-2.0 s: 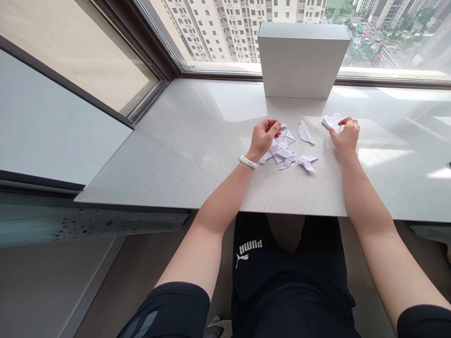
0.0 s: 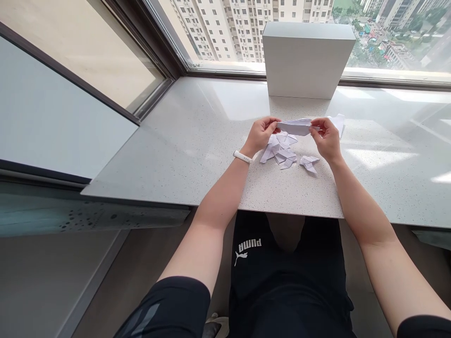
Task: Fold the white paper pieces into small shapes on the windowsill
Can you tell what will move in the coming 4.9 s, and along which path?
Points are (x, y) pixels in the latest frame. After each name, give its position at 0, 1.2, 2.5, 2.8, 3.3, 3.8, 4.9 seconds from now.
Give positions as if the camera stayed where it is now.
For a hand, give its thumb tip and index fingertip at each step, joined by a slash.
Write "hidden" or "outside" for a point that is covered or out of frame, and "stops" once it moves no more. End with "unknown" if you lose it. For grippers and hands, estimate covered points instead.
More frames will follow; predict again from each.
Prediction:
white paper boat: (295, 128) (297, 130) (280, 117) (282, 115) (285, 119) (292, 132) (293, 131)
white paper boat: (268, 153) (268, 153) (268, 153) (283, 144) (300, 134) (293, 128) hidden
left hand: (282, 121)/(280, 123) (286, 128)/(286, 128) (270, 115)/(270, 115) (270, 114)/(270, 115) (275, 117)/(274, 118) (280, 125)/(281, 125) (277, 120)/(285, 126)
right hand: (307, 128)/(306, 122) (309, 126)/(312, 126) (266, 179)/(264, 185) (287, 137)/(282, 139) (307, 117)/(305, 116) (310, 121)/(308, 124) (307, 124)/(311, 125)

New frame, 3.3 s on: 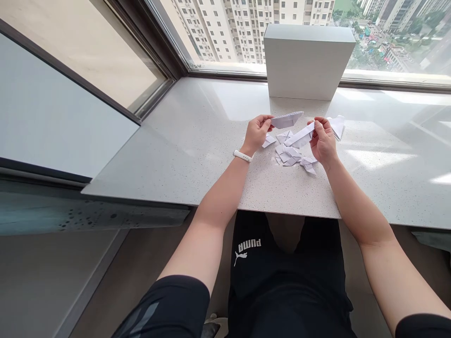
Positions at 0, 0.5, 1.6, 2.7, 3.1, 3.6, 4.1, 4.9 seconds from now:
white paper boat: (286, 120) (293, 132) (294, 132) (294, 131) (293, 130) (293, 132) (294, 133) (303, 124)
white paper boat: (301, 135) (294, 129) hidden hidden hidden hidden hidden hidden
left hand: (276, 118)/(275, 119) (281, 126)/(282, 126) (278, 121)/(286, 127) (284, 124)/(283, 126) (283, 123)/(282, 126) (283, 124)/(282, 127) (285, 125)/(283, 128) (280, 137)/(284, 132)
right hand: (308, 118)/(306, 117) (311, 122)/(308, 125) (307, 125)/(312, 126) (304, 126)/(308, 125) (303, 126)/(306, 126) (302, 126)/(306, 127) (301, 127)/(309, 129) (313, 124)/(316, 116)

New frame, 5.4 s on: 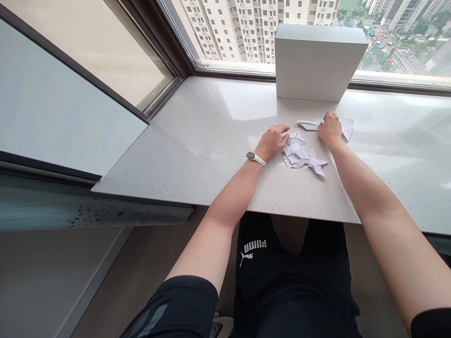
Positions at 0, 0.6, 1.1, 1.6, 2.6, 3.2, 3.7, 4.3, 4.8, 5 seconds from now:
white paper butterfly: (300, 156) (300, 156) (300, 156) (300, 154) (338, 122) (327, 129) (314, 143) (312, 144) stops
white paper butterfly: (318, 166) (318, 166) (318, 166) (318, 166) (321, 162) (313, 146) (309, 145) hidden hidden hidden
left hand: (286, 136)/(291, 131) (283, 133)/(288, 131) (282, 140)/(279, 133) (277, 127)/(278, 128) (319, 167)/(314, 161) (312, 146)/(309, 139) (311, 138)/(308, 140) (314, 140)/(309, 141) (309, 134)/(303, 138) (313, 138)/(306, 139)
right hand: (318, 122)/(321, 118) (312, 137)/(313, 136) (299, 163)/(303, 155) (300, 156)/(307, 155) (329, 121)/(331, 113) (321, 127)/(325, 118) (314, 139)/(314, 136) (311, 139)/(313, 135) (313, 134)/(312, 130) (310, 139)/(308, 140)

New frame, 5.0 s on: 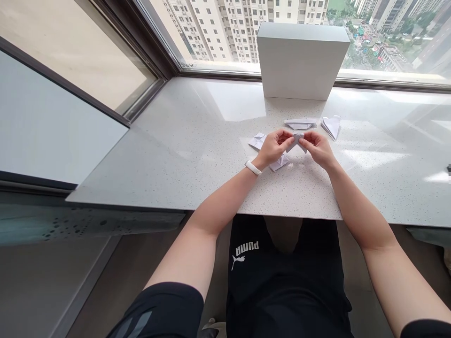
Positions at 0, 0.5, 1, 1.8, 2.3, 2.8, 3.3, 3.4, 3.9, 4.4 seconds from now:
white paper butterfly: (297, 141) (306, 135) (308, 132) (308, 132) (309, 131) (307, 132) (304, 136) (302, 137) (294, 145) (294, 144)
white paper butterfly: hidden (271, 154) (271, 154) (271, 154) (271, 154) (273, 153) (277, 148) (278, 145) (288, 146) hidden
square folded white paper: (279, 163) (279, 163) (265, 155) (251, 146) hidden hidden hidden hidden (245, 148) (245, 148)
left hand: (300, 137)/(294, 138) (278, 144)/(274, 140) (274, 153)/(275, 137) (253, 137)/(253, 127) (272, 153)/(262, 147) (266, 157)/(267, 152) (274, 152)/(271, 149) (278, 148)/(277, 148) (289, 142)/(287, 137) (298, 140)/(292, 138)
right hand: (297, 138)/(296, 140) (305, 129)/(307, 134) (309, 127)/(312, 132) (309, 127)/(311, 132) (311, 125)/(312, 130) (307, 127)/(308, 132) (304, 130)/(305, 134) (302, 132)/(303, 135) (292, 143)/(294, 143) (292, 140)/(300, 141)

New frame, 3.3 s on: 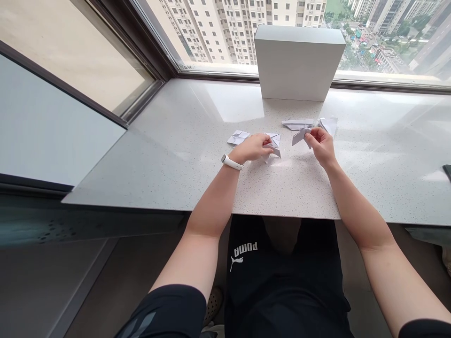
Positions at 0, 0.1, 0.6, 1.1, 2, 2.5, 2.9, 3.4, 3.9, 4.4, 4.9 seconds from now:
white paper butterfly: (302, 136) (299, 137) (292, 146) (292, 144) (291, 143) (297, 141) (294, 142) (292, 141) (322, 123) (347, 127) (347, 127)
white paper butterfly: (273, 148) (275, 146) (284, 147) hidden hidden hidden hidden hidden hidden hidden hidden
left hand: (272, 153)/(269, 150) (276, 148)/(275, 149) (287, 143)/(285, 138) (296, 140)/(289, 138) (294, 138)/(289, 137) (276, 149)/(277, 150) (286, 144)/(280, 144) (297, 140)/(285, 149) (287, 132)/(284, 135) (283, 131)/(282, 129) (283, 137)/(283, 132)
right hand: (302, 130)/(303, 135) (299, 133)/(300, 136) (290, 143)/(292, 143) (289, 140)/(297, 142) (292, 140)/(294, 143) (298, 135)/(301, 139) (295, 137)/(298, 140) (294, 138)/(295, 140) (322, 119)/(326, 125) (349, 128)/(352, 127) (354, 127)/(354, 128)

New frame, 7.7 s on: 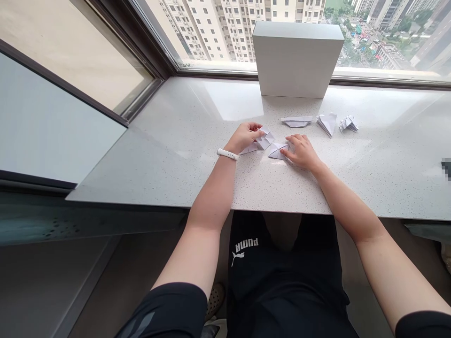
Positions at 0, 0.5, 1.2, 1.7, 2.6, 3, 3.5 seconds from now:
square folded white paper: (265, 139) (267, 141) (283, 142) hidden hidden hidden hidden
square folded white paper: (279, 151) (279, 150) (287, 135) (287, 138) stops
square folded white paper: (249, 149) (249, 149) (249, 149) (249, 149) (247, 146) (258, 140) hidden
left hand: (265, 134)/(263, 129) (267, 139)/(267, 133) (286, 139)/(279, 136) (287, 137)/(282, 135) (241, 147)/(236, 139) (257, 143)/(246, 137) (286, 135)/(281, 136)
right hand: (280, 150)/(281, 142) (283, 153)/(282, 148) (284, 138)/(289, 134) (285, 137)/(292, 131) (287, 132)/(294, 137) (287, 132)/(293, 137) (285, 135)/(290, 138)

